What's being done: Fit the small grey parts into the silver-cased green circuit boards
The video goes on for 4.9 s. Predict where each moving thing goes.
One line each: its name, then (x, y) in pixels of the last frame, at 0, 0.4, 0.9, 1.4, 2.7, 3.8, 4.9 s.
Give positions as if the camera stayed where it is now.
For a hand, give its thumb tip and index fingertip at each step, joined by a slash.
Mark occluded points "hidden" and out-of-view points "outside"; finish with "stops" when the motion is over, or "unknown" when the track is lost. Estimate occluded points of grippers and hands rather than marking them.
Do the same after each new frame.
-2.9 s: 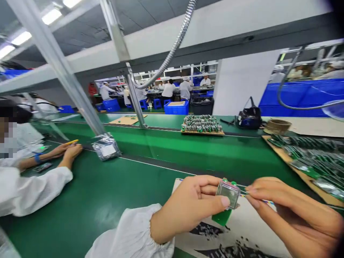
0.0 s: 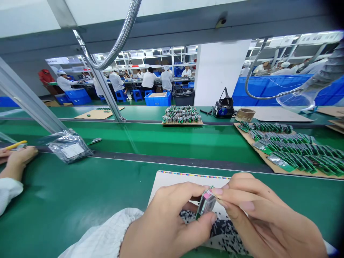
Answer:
silver-cased green circuit board: hidden hidden hidden hidden (277, 193) (266, 188) (266, 188)
silver-cased green circuit board: (95, 141) (95, 141) (95, 141) (95, 141) (131, 141) (140, 137) (217, 185)
left hand: (208, 216)/(216, 203) (207, 215)/(215, 204) (208, 217)/(215, 208) (207, 216)/(211, 210) (137, 140)/(136, 137) (144, 136)/(144, 132) (216, 190)/(214, 179)
right hand: (232, 198)/(224, 214) (227, 200)/(223, 212) (226, 201)/(230, 185) (225, 201)/(230, 193) (262, 184)/(267, 185) (212, 202)/(213, 208) (236, 208)/(235, 217)

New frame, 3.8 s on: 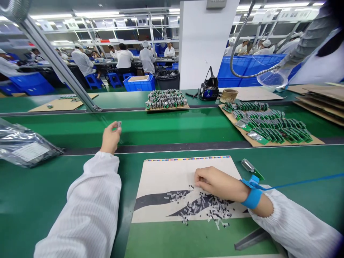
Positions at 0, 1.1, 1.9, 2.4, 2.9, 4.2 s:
silver-cased green circuit board: (117, 128) (202, 176) (215, 194) stops
left hand: (124, 126)/(123, 122) (203, 174)/(201, 163) (220, 214)/(211, 193) (220, 218)/(212, 196) (221, 216)/(213, 197) (220, 216)/(217, 197)
right hand: (199, 182)/(200, 188) (222, 188)/(221, 197) (233, 188)/(247, 213) (234, 190)/(240, 216) (233, 190)/(242, 215) (230, 189)/(245, 214)

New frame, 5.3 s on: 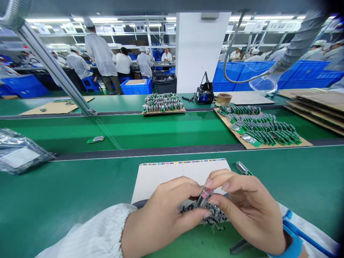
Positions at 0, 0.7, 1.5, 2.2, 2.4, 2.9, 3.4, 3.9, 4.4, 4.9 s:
silver-cased green circuit board: (204, 199) (201, 192) (255, 171) (253, 168) stops
silver-cased green circuit board: (96, 140) (96, 140) (121, 138) (121, 136) (118, 135) (142, 134) hidden hidden hidden hidden
small grey part: hidden hidden hidden hidden hidden hidden (210, 172) (192, 175) stops
left hand: (207, 214)/(209, 202) (204, 206)/(207, 194) (126, 139)/(123, 135) (125, 138)/(122, 132) (125, 135)/(120, 129) (149, 130)/(151, 124) (192, 193)/(182, 172) (195, 211)/(190, 181) (197, 210)/(189, 184) (195, 209)/(188, 184)
right hand: (214, 197)/(225, 194) (206, 197)/(203, 186) (240, 159)/(251, 158) (206, 193)/(201, 196) (209, 195)/(202, 200) (202, 187)/(201, 194) (213, 173)/(215, 176) (209, 179)/(198, 189) (206, 189)/(205, 201) (210, 187)/(201, 191)

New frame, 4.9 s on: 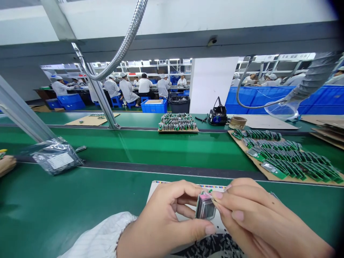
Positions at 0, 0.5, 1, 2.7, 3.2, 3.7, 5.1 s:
silver-cased green circuit board: (205, 207) (205, 208) (205, 209) (204, 203) (282, 178) (293, 201) hidden
silver-cased green circuit board: (80, 149) (80, 149) (80, 149) (80, 149) (124, 150) (129, 149) (193, 176)
left hand: (215, 235)/(207, 206) (214, 234)/(206, 205) (217, 237)/(208, 207) (210, 220)/(208, 207) (136, 146)/(134, 141) (132, 150)/(132, 150) (194, 164)/(196, 165)
right hand: (229, 214)/(222, 214) (222, 217)/(215, 219) (221, 209)/(226, 226) (208, 201)/(204, 189) (278, 180)/(272, 173) (275, 185)/(282, 190) (232, 185)/(227, 190)

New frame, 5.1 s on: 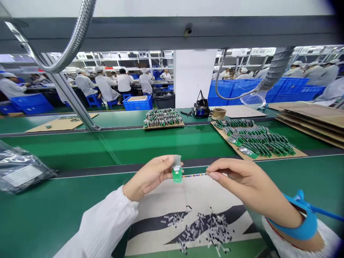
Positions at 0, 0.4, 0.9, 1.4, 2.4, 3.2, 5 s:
silver-cased green circuit board: (177, 169) (191, 194) (188, 195) (188, 194) (186, 196) (186, 195) (265, 177)
small grey part: (206, 173) (197, 180) (194, 184) (194, 184) (191, 186) hidden hidden
left hand: (178, 157)/(181, 158) (199, 201)/(206, 183) (202, 212)/(211, 187) (202, 213)/(209, 184) (201, 215)/(209, 184) (198, 213)/(201, 194) (156, 154)/(156, 158)
right hand: (212, 172)/(208, 177) (208, 180)/(200, 185) (210, 186)/(203, 190) (210, 189)/(205, 200) (201, 186)/(202, 188) (199, 186)/(203, 177) (255, 167)/(258, 169)

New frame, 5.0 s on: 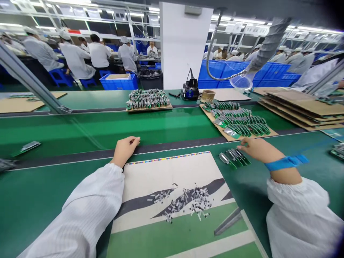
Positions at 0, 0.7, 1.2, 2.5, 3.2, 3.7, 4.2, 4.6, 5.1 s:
silver-cased green circuit board: (28, 148) (28, 148) (28, 148) (154, 154) (168, 174) (168, 176) (166, 176) (168, 179) (171, 182)
small grey part: hidden hidden hidden (179, 156) (174, 162) (174, 165) hidden hidden hidden
left hand: (139, 138)/(140, 142) (140, 137)/(139, 143) (95, 135)/(92, 133) (169, 155)/(171, 143) (182, 187)/(177, 168) (182, 189)/(180, 167) (181, 191)/(180, 169) (182, 193)/(184, 175) (184, 197)/(194, 176)
right hand: (235, 146)/(238, 147) (197, 181)/(198, 185) (194, 174)/(194, 179) (190, 157)/(186, 161) (189, 172)/(179, 181) (190, 167)/(182, 181) (186, 170)/(187, 168) (187, 170)/(194, 164) (187, 170)/(195, 165)

